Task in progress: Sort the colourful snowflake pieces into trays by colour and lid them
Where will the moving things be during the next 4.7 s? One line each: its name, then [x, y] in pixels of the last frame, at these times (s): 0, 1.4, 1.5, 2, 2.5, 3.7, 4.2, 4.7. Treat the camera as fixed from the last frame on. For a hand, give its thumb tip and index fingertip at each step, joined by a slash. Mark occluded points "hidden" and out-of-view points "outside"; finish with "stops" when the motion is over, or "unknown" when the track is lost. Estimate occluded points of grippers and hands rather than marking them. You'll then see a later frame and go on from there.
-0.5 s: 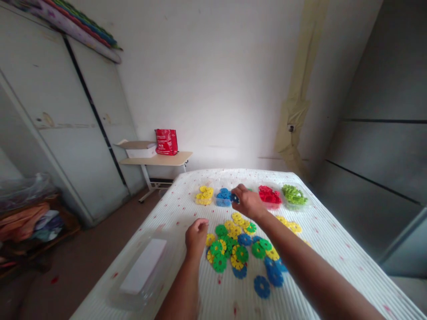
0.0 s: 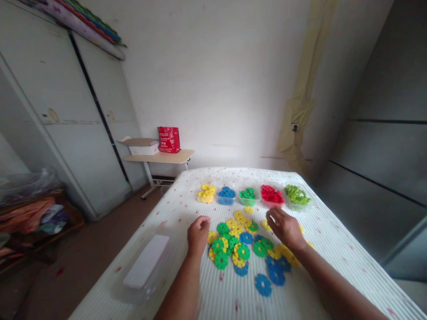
green snowflake piece: [253, 227] [258, 227] [258, 226] [255, 225] [242, 236] [241, 239] [244, 239] [248, 207]
green snowflake piece: [223, 229] [224, 231] [225, 230] [226, 227] [236, 234] [235, 238] [238, 237] [247, 208]
left hand: [206, 222]/[210, 220] [220, 236]/[222, 228] [220, 236]/[223, 229] [222, 229]/[222, 217] [232, 233]/[231, 234] [235, 229]/[232, 233] [235, 235]/[235, 233] [217, 219]/[217, 225]
right hand: [269, 216]/[266, 217] [258, 231]/[256, 224] [259, 231]/[256, 221] [255, 231]/[251, 220] [243, 244]/[238, 229] [242, 249]/[236, 234] [243, 248]/[236, 232] [249, 214]/[244, 203]

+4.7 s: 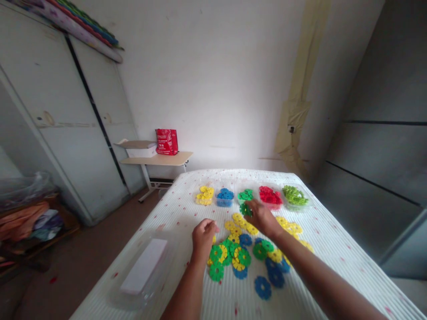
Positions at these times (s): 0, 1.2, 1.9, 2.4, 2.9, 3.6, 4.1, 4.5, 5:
green snowflake piece: [216, 253] [216, 253] [220, 238] [213, 235] [214, 240] [210, 232] stops
blue snowflake piece: [245, 240] [245, 240] [245, 240] [245, 240] [245, 240] [245, 240] [249, 239] [257, 238] [241, 244]
left hand: [216, 222]/[216, 227] [214, 235]/[214, 233] [217, 247]/[226, 231] [214, 242]/[220, 234] [217, 243]/[222, 233] [210, 235]/[215, 226] stops
right hand: [247, 215]/[242, 205] [306, 225]/[304, 226] [306, 226]/[303, 226] [306, 226]/[303, 226] [306, 226]/[303, 227] [270, 233]/[265, 230] [250, 245]/[245, 234] [257, 241]/[255, 236] [241, 252]/[240, 242]

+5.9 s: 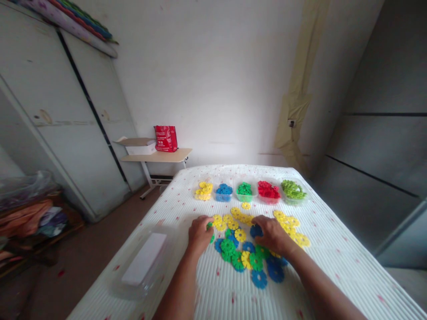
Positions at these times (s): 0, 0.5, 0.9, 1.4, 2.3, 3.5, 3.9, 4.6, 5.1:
blue snowflake piece: [256, 231] [248, 221] [221, 188] hidden hidden hidden hidden hidden hidden
yellow snowflake piece: [218, 220] [218, 220] [218, 220] [218, 220] [218, 220] [218, 222] [218, 224] [217, 223] [209, 201]
left hand: [209, 228]/[213, 221] [207, 227]/[212, 219] [202, 223]/[208, 217] [214, 226]/[211, 216] [211, 226]/[214, 215] [217, 227]/[217, 219] [218, 229]/[217, 216] [217, 229]/[217, 221] [212, 203]/[207, 203]
right hand: [260, 238]/[251, 225] [252, 226]/[245, 215] [228, 187]/[229, 178] [282, 212]/[280, 213] [285, 214]/[282, 218] stops

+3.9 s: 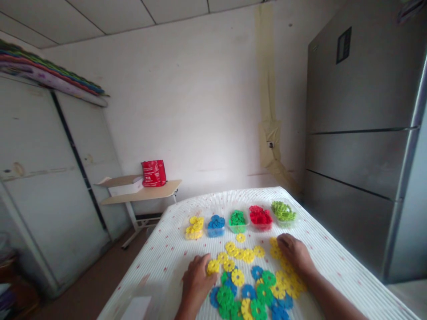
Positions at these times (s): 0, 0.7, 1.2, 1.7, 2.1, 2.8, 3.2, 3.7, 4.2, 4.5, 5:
yellow snowflake piece: [213, 267] [212, 266] [200, 240] [197, 223] hidden hidden hidden hidden hidden hidden hidden
blue snowflake piece: [257, 273] [257, 273] [257, 273] [257, 273] [257, 273] [261, 267] [249, 289] [250, 294] [234, 257] [215, 222] hidden
blue snowflake piece: [248, 292] [248, 292] [248, 292] [248, 292] [248, 292] [248, 292] [248, 293] [250, 296] [234, 258] [215, 222] hidden
left hand: [213, 275]/[210, 257] [212, 274]/[211, 264] [203, 242]/[198, 242] [195, 247]/[192, 242] [192, 258]/[195, 254] [192, 259]/[197, 255] [192, 259]/[197, 256] [193, 259]/[197, 256] [193, 259]/[197, 255] [192, 259]/[197, 255] [199, 260]/[203, 256]
right hand: [279, 241]/[279, 247] [278, 242]/[278, 247] [279, 241]/[278, 247] [280, 241]/[279, 246] [277, 243]/[277, 249] [262, 273]/[262, 266] [250, 302]/[247, 290] [253, 310]/[248, 295] [234, 262]/[230, 254] [222, 216]/[220, 214] [275, 246]/[273, 246]

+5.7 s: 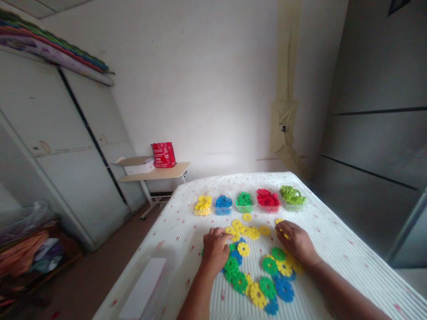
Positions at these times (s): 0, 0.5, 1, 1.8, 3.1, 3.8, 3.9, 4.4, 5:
blue snowflake piece: [236, 254] [236, 254] [237, 259] [237, 251] [227, 243] [222, 202] hidden hidden hidden
left hand: [225, 247]/[235, 238] [245, 258]/[243, 239] [242, 271]/[242, 242] [236, 259]/[237, 246] [218, 246]/[224, 226] [204, 235]/[209, 226] [204, 235]/[209, 226] [208, 261]/[219, 257] [218, 270]/[223, 256]
right hand: [278, 230]/[275, 232] [276, 232]/[274, 237] [275, 232]/[275, 238] [274, 233]/[272, 238] [232, 249]/[228, 241] [229, 206]/[228, 198] [237, 210]/[236, 206] [281, 229]/[278, 229] [280, 230]/[276, 231]

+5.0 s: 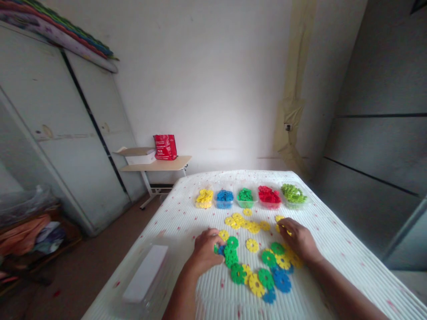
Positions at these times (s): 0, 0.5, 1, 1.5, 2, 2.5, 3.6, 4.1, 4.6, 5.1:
blue snowflake piece: [221, 250] [220, 239] [242, 279] [229, 244] [248, 256] [247, 258] [245, 259] [222, 194] hidden hidden
blue snowflake piece: [281, 280] [281, 280] [271, 252] [279, 241] [275, 242] [277, 242] [245, 257] [223, 195] hidden hidden
left hand: [218, 260]/[224, 247] [214, 240]/[215, 240] [241, 278]/[237, 269] [226, 245]/[224, 243] [244, 253]/[248, 252] [229, 239]/[235, 239] [218, 230]/[221, 228] [205, 230]/[209, 226] [204, 238]/[206, 229] [203, 243]/[207, 235]
right hand: [281, 226]/[277, 227] [279, 234]/[276, 239] [281, 257]/[269, 249] [292, 243]/[284, 244] [281, 244]/[277, 243] [283, 246]/[277, 237] [249, 266]/[248, 257] [227, 197]/[228, 188] [281, 223]/[280, 224] [286, 224]/[286, 227]

